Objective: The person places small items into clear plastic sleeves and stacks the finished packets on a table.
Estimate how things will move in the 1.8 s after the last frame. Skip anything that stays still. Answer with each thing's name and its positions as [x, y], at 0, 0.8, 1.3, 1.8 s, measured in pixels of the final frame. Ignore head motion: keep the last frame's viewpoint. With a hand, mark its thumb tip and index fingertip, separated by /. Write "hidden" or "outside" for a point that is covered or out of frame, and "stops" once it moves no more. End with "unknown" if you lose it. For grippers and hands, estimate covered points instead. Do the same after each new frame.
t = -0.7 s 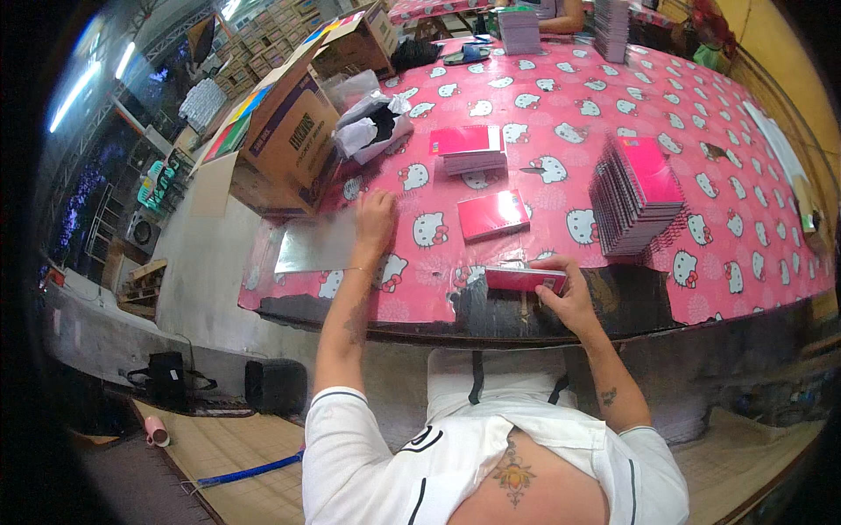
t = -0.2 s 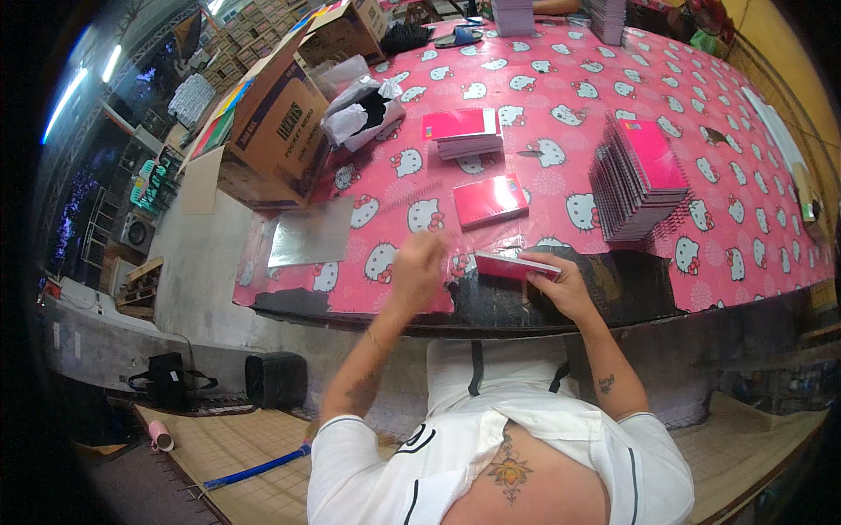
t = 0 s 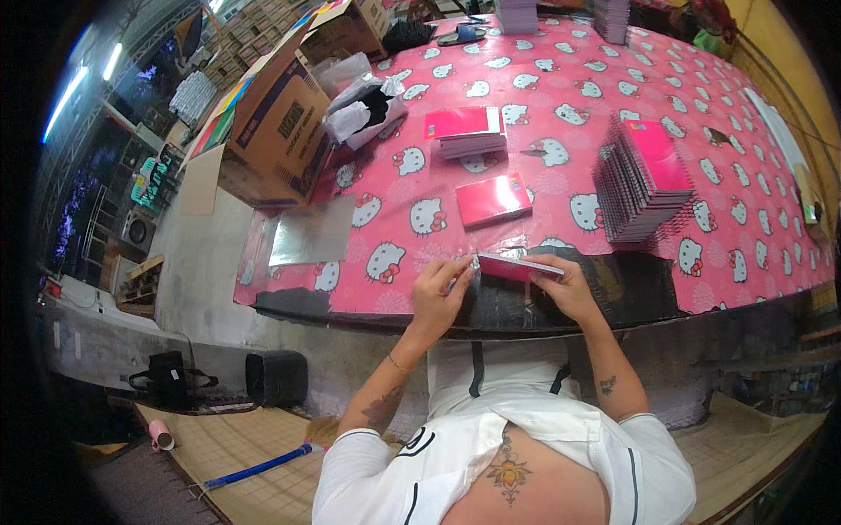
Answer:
thin spiral binding coil: [465, 265] [479, 260] [488, 256] [498, 250]
left hand: [469, 271]/[468, 258] [476, 269]/[480, 253] [480, 265]/[482, 252] [499, 265]/[484, 226]

